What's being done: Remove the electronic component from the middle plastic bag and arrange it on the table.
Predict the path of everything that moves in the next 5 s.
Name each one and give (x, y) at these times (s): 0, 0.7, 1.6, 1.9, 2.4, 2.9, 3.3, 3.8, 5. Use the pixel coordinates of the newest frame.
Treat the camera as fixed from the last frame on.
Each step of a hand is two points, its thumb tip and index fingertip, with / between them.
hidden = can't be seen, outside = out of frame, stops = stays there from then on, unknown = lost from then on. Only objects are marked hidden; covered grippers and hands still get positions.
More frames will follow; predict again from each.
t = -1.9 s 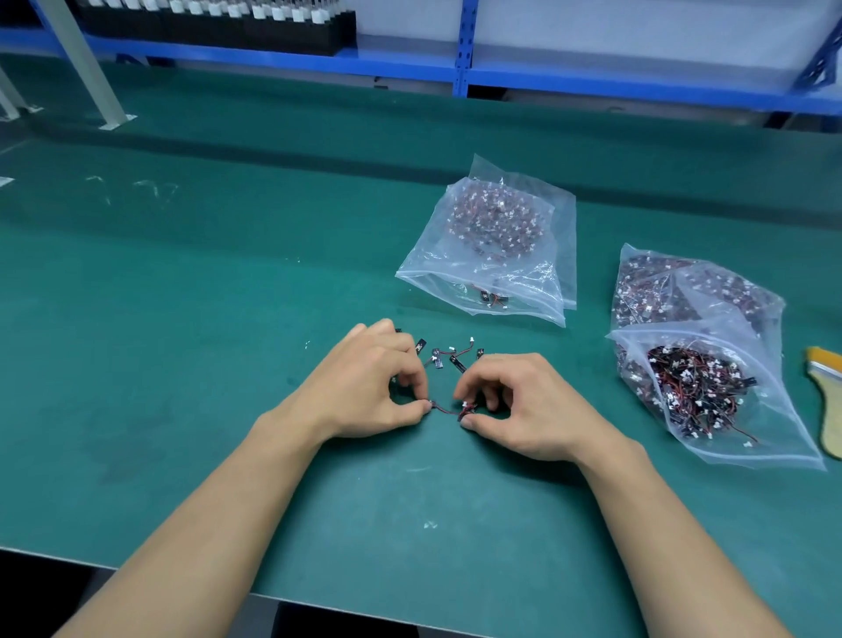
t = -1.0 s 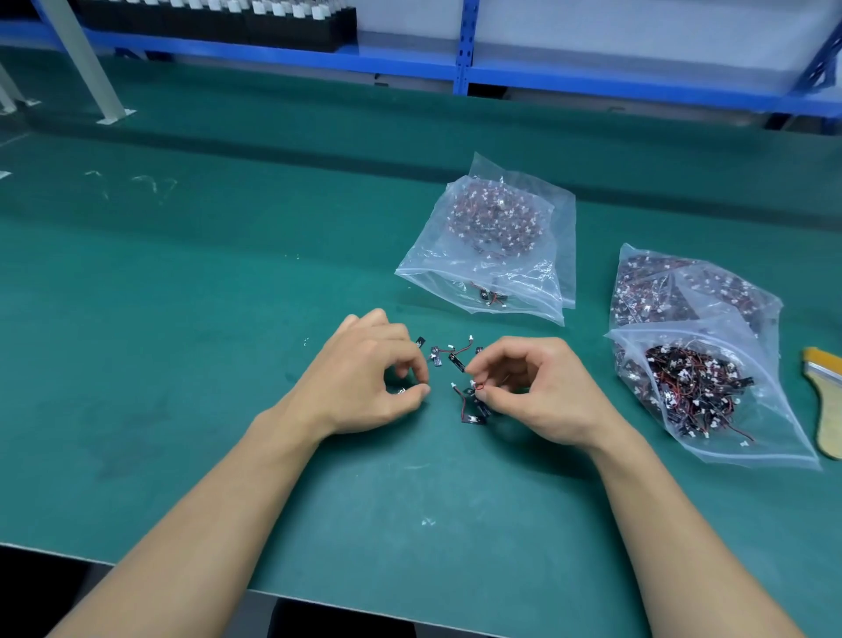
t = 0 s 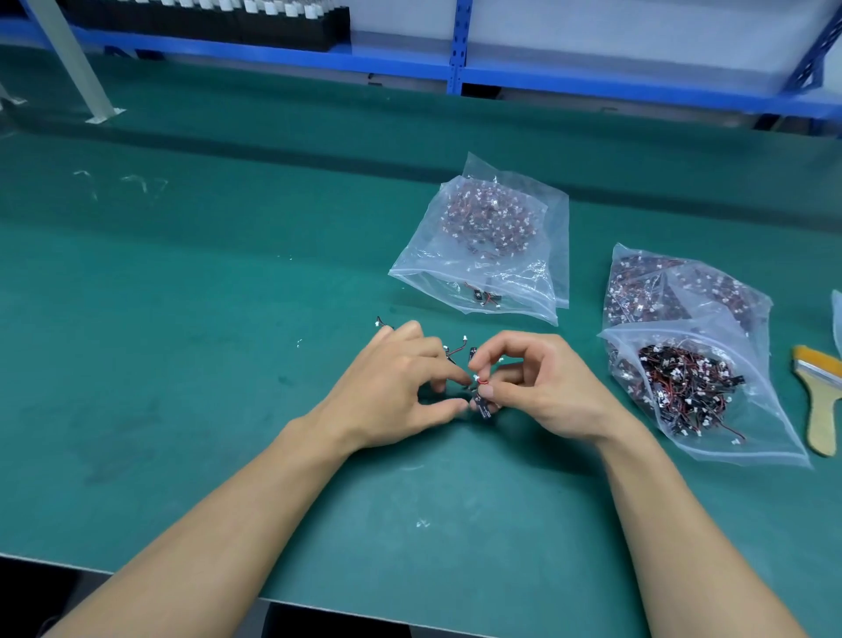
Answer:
small wired circuit board: (480, 405) (467, 382) (470, 424) stops
small wired circuit board: (487, 405) (516, 393) (522, 403) stops
left hand: (471, 402)/(472, 385) (470, 390)/(447, 400) (424, 334)/(399, 362) (362, 293)/(369, 305) (372, 315)/(381, 307) (384, 328)/(385, 317) (375, 316)/(383, 310) (362, 309)/(379, 307) (361, 314)/(379, 309)
right hand: (479, 391)/(476, 374) (510, 389)/(501, 360) (511, 355)/(514, 370) (532, 333)/(529, 349) (526, 333)/(522, 350) stops

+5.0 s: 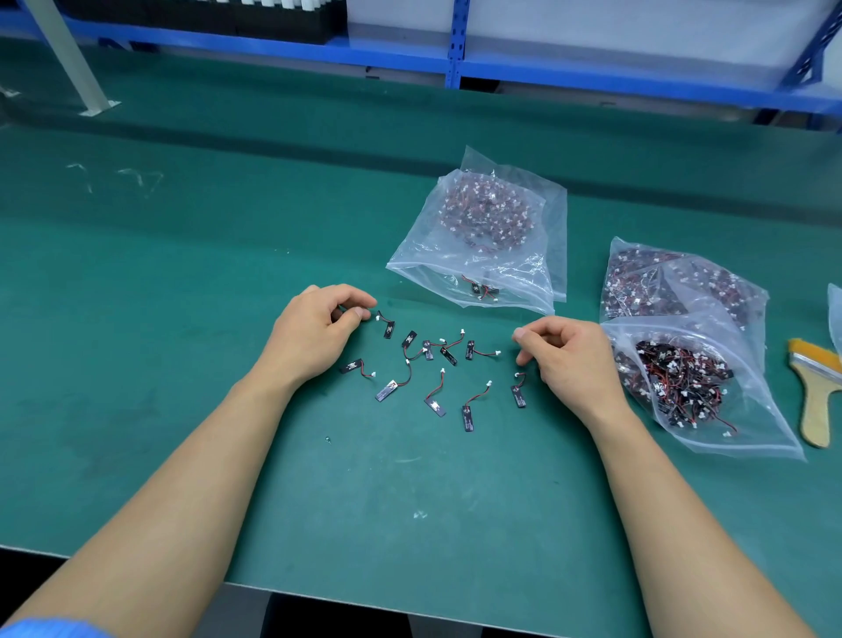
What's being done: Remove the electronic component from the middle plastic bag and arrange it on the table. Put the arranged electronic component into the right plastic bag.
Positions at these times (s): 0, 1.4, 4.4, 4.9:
left hand: (358, 307)/(376, 303) (352, 306)/(376, 301) (659, 362)/(677, 354) (477, 284)/(482, 287)

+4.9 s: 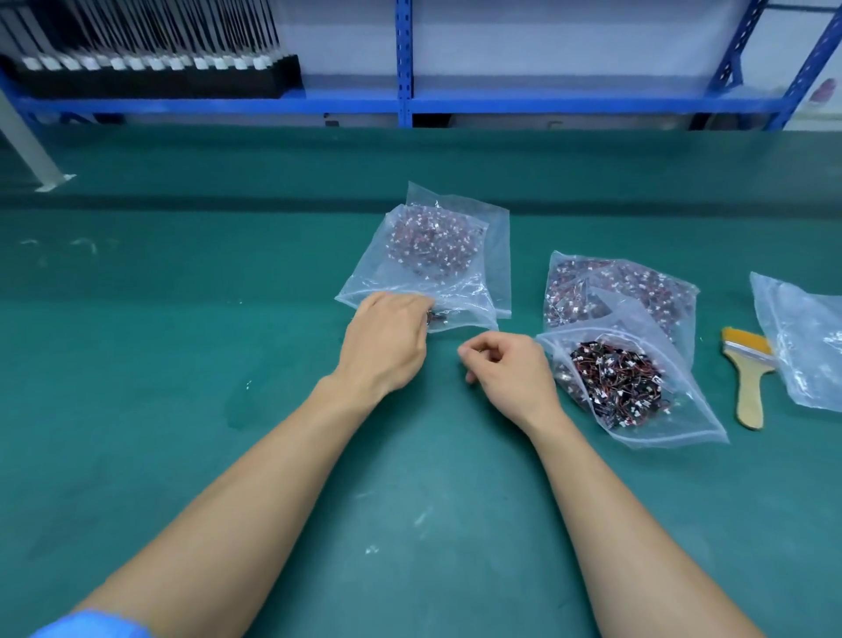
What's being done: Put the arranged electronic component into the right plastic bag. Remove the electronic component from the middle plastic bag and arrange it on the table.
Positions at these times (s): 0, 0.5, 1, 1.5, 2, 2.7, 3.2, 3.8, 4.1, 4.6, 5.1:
small wired circuit board: hidden hidden hidden hidden hidden hidden hidden (372, 371) (356, 362) hidden hidden
left hand: (417, 313)/(425, 314) (423, 305)/(411, 320) (435, 304)/(438, 291) (428, 315)/(433, 311) (417, 319)/(433, 318) (388, 400)/(396, 361) (387, 375)/(404, 360) (367, 369)/(373, 367) (349, 356)/(348, 358) (384, 371)/(403, 357) (393, 364)/(398, 363)
right hand: (463, 350)/(457, 362) (461, 350)/(458, 362) (462, 351)/(460, 362) (462, 351)/(460, 365) (462, 350)/(462, 364) (462, 354)/(459, 367) (410, 390)/(412, 384) (428, 397)/(442, 399) (430, 399)/(442, 404) (426, 387)/(432, 392) (403, 395)/(402, 391)

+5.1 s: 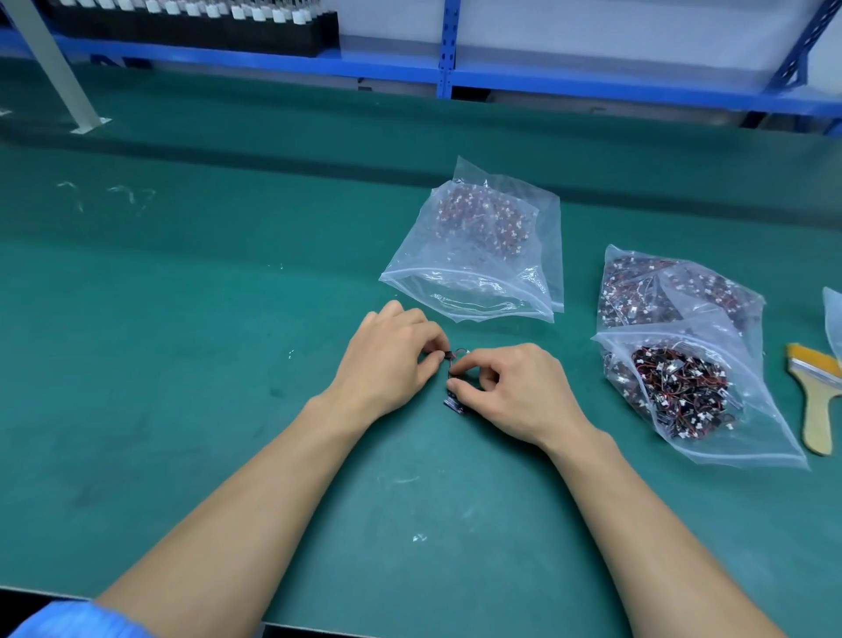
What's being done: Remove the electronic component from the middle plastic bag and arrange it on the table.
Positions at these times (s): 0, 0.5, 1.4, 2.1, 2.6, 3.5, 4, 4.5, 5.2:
small wired circuit board: (447, 354) (441, 339) (446, 360) (424, 335) (423, 339) hidden hidden (418, 348) (418, 348)
small wired circuit board: (448, 371) (444, 354) (453, 360) (442, 354) (446, 359) stops
small wired circuit board: (453, 405) (453, 405) (453, 405) (453, 405) (453, 405) (448, 400) (469, 380) (555, 380) hidden
small wired circuit board: hidden hidden hidden hidden (495, 411) (495, 411) (495, 411) (499, 409) (376, 394)
left hand: (442, 348)/(447, 347) (429, 334)/(436, 328) (445, 356)/(438, 353) (412, 333)/(416, 331) (418, 340)/(419, 343) (457, 407)/(457, 390) (470, 384)/(462, 374) (490, 414)/(505, 404) (365, 395)/(357, 399)
right hand: (451, 381)/(451, 377) (475, 384)/(488, 393) (460, 351)/(462, 340) (460, 364)/(471, 363) (487, 363)/(481, 366) (527, 373)/(501, 361) (462, 393)/(463, 372) (552, 363)/(548, 372) (503, 348)/(494, 326)

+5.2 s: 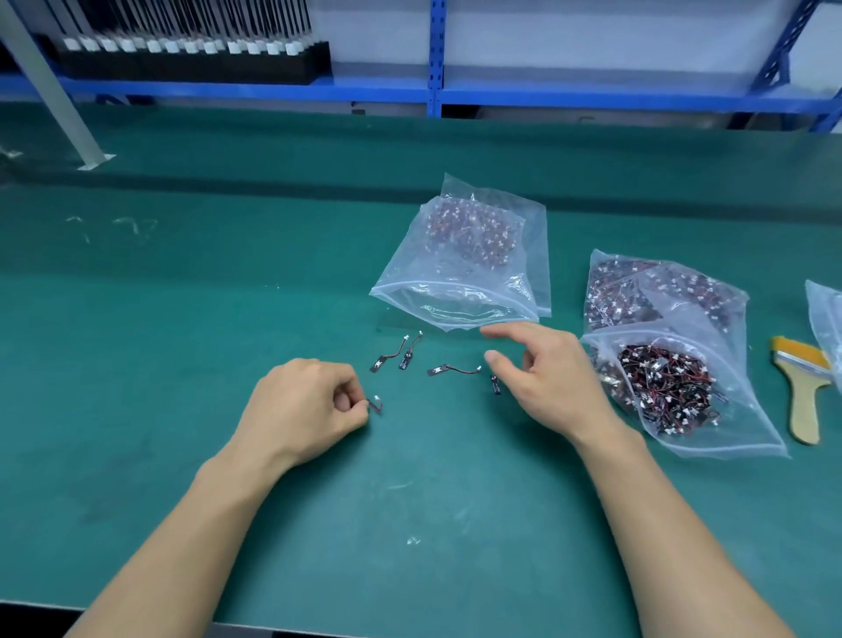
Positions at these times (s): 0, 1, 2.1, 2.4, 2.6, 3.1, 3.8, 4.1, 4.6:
tangled bunch of wired components: hidden hidden hidden (464, 289) (454, 299) (446, 395) (454, 412) (456, 444) (446, 445)
left hand: (359, 405)/(351, 409) (468, 292)/(479, 279) (460, 285)/(469, 284) (449, 285)/(459, 282) (432, 300)/(443, 292) (429, 392)/(438, 385) (417, 382)/(416, 358) (379, 391)/(373, 386) (372, 387)/(359, 387)
right hand: (489, 354)/(480, 333) (486, 357)/(493, 289) (489, 357)/(498, 296) (487, 356)/(500, 297) (487, 356)/(498, 297) (492, 358)/(476, 325) (441, 418)/(450, 419) (441, 449)/(454, 453) (427, 445)/(437, 447)

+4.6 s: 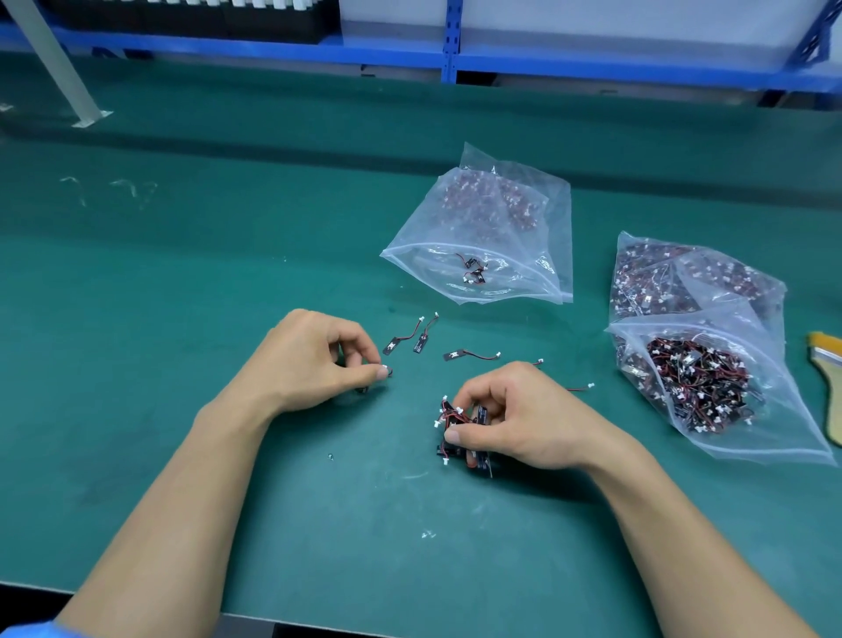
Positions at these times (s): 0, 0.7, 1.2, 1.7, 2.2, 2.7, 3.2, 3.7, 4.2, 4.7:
tangled bunch of wired components: (464, 435) (454, 434) (472, 435) (478, 427) (480, 424) (480, 423) (488, 408) (526, 364) (528, 390) (572, 381)
small wired circuit board: hidden (437, 407) (416, 373) (410, 388) (409, 382) (405, 385) hidden hidden hidden hidden
small wired circuit board: hidden hidden (455, 465) (455, 465) (455, 465) (455, 465) (463, 462) (489, 427) hidden hidden
left hand: (386, 371)/(373, 370) (429, 394)/(424, 404) (404, 355)/(399, 370) (412, 365)/(393, 381) (406, 373)/(403, 376) (404, 377)/(401, 378) (467, 449)/(444, 432) (496, 430)/(492, 420) (514, 389)/(498, 396) (499, 384)/(487, 399)
right hand: (444, 435)/(455, 438) (443, 435)/(440, 432) (451, 433)/(462, 442) (456, 423)/(473, 439) (459, 421)/(474, 434) (458, 422)/(474, 435) (467, 405)/(480, 420) (510, 354)/(514, 370) (507, 391)/(511, 402) (557, 381)/(558, 391)

